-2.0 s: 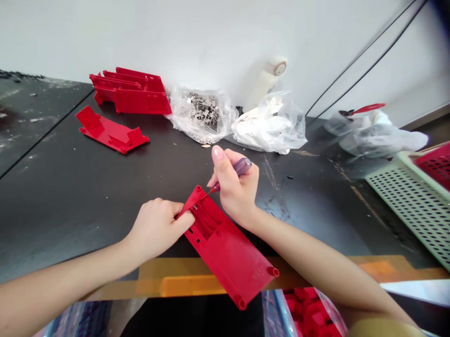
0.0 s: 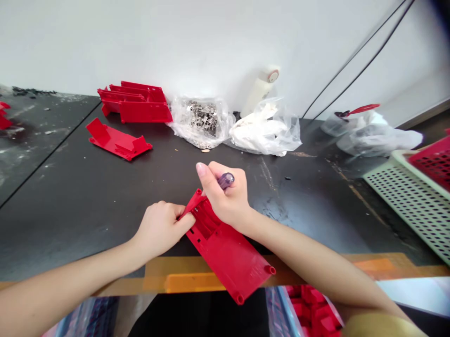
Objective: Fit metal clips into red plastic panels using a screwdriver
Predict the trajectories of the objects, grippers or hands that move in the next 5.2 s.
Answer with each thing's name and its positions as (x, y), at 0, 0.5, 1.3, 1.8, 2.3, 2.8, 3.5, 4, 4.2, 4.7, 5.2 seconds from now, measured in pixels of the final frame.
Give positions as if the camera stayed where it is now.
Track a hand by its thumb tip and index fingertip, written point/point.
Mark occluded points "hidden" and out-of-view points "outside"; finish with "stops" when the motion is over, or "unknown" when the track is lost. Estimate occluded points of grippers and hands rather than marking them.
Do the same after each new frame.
red plastic panel: (225, 248) (226, 247) (226, 249) (226, 250) (227, 249) (226, 250) (213, 255) (215, 256) (215, 253) (215, 257) (239, 325)
purple-handled screwdriver: (215, 190) (214, 190) (211, 189) (210, 192) (209, 199) (208, 191) (215, 186) (217, 196) (227, 184) (273, 188) (292, 243)
left hand: (188, 214)/(178, 233) (188, 215)/(178, 233) (189, 215)/(176, 232) (189, 215)/(176, 232) (189, 214)/(177, 231) (189, 214)/(179, 233) (192, 214)/(181, 231) (192, 218)/(178, 234) (192, 216)/(179, 233) (194, 216)/(187, 223) (218, 268)/(209, 290)
right hand: (199, 162)/(221, 190) (199, 165)/(208, 194) (181, 178)/(206, 204) (175, 189)/(205, 207) (176, 195)/(208, 209) (177, 182)/(210, 198) (184, 177)/(206, 202) (182, 185)/(212, 210) (192, 170)/(220, 202) (253, 184)/(270, 199) (271, 241)/(275, 250)

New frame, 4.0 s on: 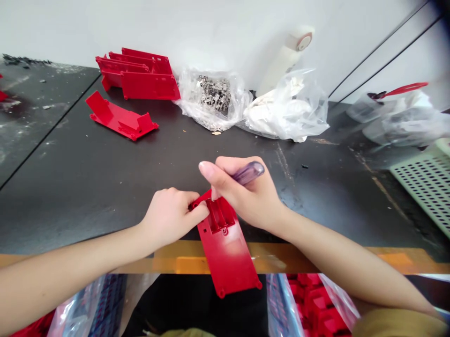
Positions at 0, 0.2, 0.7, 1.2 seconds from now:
red plastic panel: (226, 242) (226, 239) (226, 243) (261, 317)
purple-handled screwdriver: (238, 181) (254, 166) (292, 176) (334, 238)
left hand: (202, 203)/(188, 219) (202, 202)/(188, 217) (205, 202)/(197, 208) (238, 259)/(229, 282)
right hand: (198, 166)/(229, 196) (211, 147)/(241, 187) (269, 171)/(287, 187) (315, 235)/(304, 242)

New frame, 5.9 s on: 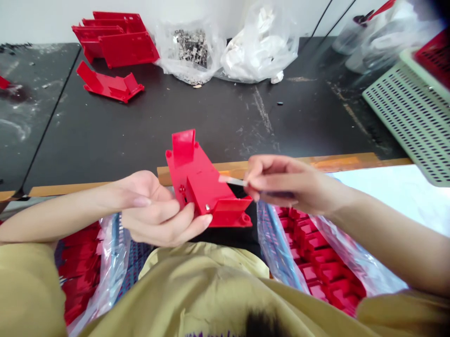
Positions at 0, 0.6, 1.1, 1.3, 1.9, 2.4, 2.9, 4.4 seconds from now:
red plastic panel: (202, 183) (188, 141) (186, 139) (188, 140) (187, 138) stops
purple-handled screwdriver: (257, 188) (235, 153) (219, 146) (218, 147) (212, 149) stops
left hand: (175, 193)/(191, 195) (182, 166)/(191, 172) (197, 170)/(197, 136) (197, 166)/(199, 141) (194, 167)/(201, 139) (194, 161)/(202, 139) (194, 159)/(202, 140) (196, 161)/(201, 144)
right hand: (248, 181)/(256, 185) (230, 152)/(231, 155) (216, 149)/(211, 150) (213, 152)/(210, 152) (208, 153)/(207, 157) (207, 154)/(212, 155) (206, 153)/(219, 155) (204, 155)/(223, 151)

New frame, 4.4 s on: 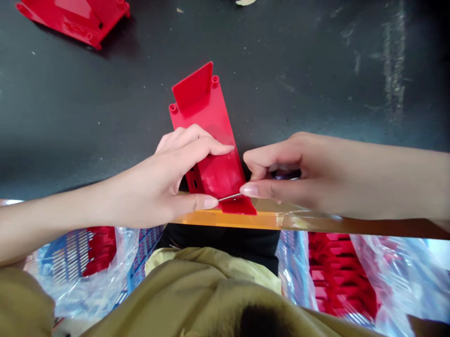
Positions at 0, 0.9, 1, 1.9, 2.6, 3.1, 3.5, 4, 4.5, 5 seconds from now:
red plastic panel: (207, 142) (218, 142) (218, 141) (218, 138) (217, 140) (217, 143) (225, 140) (230, 139) (225, 142) (226, 141)
purple-handled screwdriver: (257, 187) (259, 188) (260, 188) (266, 184) (281, 184) (298, 192) (287, 194) (288, 195) (288, 192) (314, 192)
left hand: (221, 203)/(234, 162) (206, 179)/(236, 156) (210, 183)/(237, 156) (229, 192)/(233, 162) (222, 195)/(235, 159) (223, 189)/(235, 162) (243, 195)/(210, 168) (238, 182)/(209, 164) (241, 188)/(225, 151) (238, 169)/(245, 143)
right hand: (238, 193)/(284, 194) (240, 201)/(273, 201) (241, 202)/(275, 202) (244, 192)/(301, 201) (268, 189)/(285, 198) (289, 213)/(272, 200) (280, 200)/(275, 200) (280, 196)/(277, 203) (271, 190)/(288, 210) (295, 197)/(301, 206)

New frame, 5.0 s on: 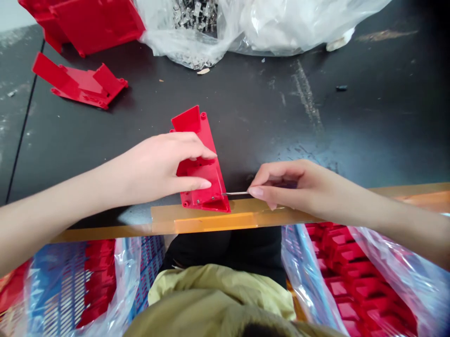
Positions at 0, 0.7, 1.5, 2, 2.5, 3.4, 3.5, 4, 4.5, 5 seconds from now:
purple-handled screwdriver: (262, 190) (234, 191) (229, 182) (230, 186) (231, 187) (228, 188) (228, 187) (230, 188) (229, 185) (228, 183)
left hand: (209, 181)/(215, 162) (192, 195)/(211, 168) (204, 202)/(208, 172) (208, 201)/(208, 171) (200, 201)/(208, 169) (199, 189)/(208, 169) (200, 191)/(208, 169) (199, 187)/(208, 168) (206, 198)/(207, 175) (202, 192)/(208, 170)
right hand: (246, 194)/(260, 202) (222, 196)/(236, 203) (217, 188)/(241, 197) (219, 193)/(241, 201) (219, 195)/(237, 201) (219, 190)/(244, 195) (217, 191)/(244, 196) (218, 198)/(241, 200) (217, 192)/(242, 198) (218, 192)/(242, 195)

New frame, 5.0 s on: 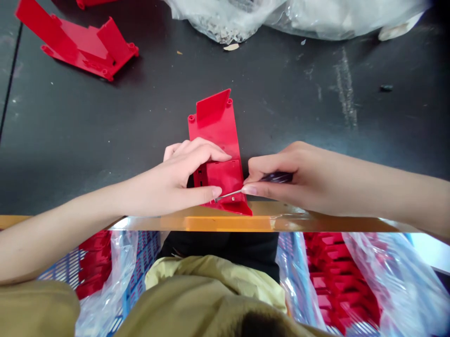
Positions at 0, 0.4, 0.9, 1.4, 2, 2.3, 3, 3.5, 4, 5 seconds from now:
purple-handled screwdriver: (254, 184) (257, 187) (262, 191) (261, 190) (258, 190) (289, 175) (281, 196) (283, 193) stops
left hand: (223, 190)/(229, 166) (227, 195)/(228, 170) (215, 181)/(230, 165) (217, 188)/(229, 169) (224, 195)/(229, 170) (222, 186)/(232, 163) (235, 197)/(241, 167) (240, 202)/(239, 167) (239, 194)/(238, 172) (236, 188)/(239, 172)
right hand: (243, 193)/(269, 199) (242, 191)/(274, 200) (253, 200)/(269, 202) (250, 203)/(261, 210) (247, 194)/(272, 209) (276, 184)/(282, 191) (271, 206)/(268, 206) (270, 201)/(275, 209) (271, 197)/(287, 208) (269, 197)/(280, 206)

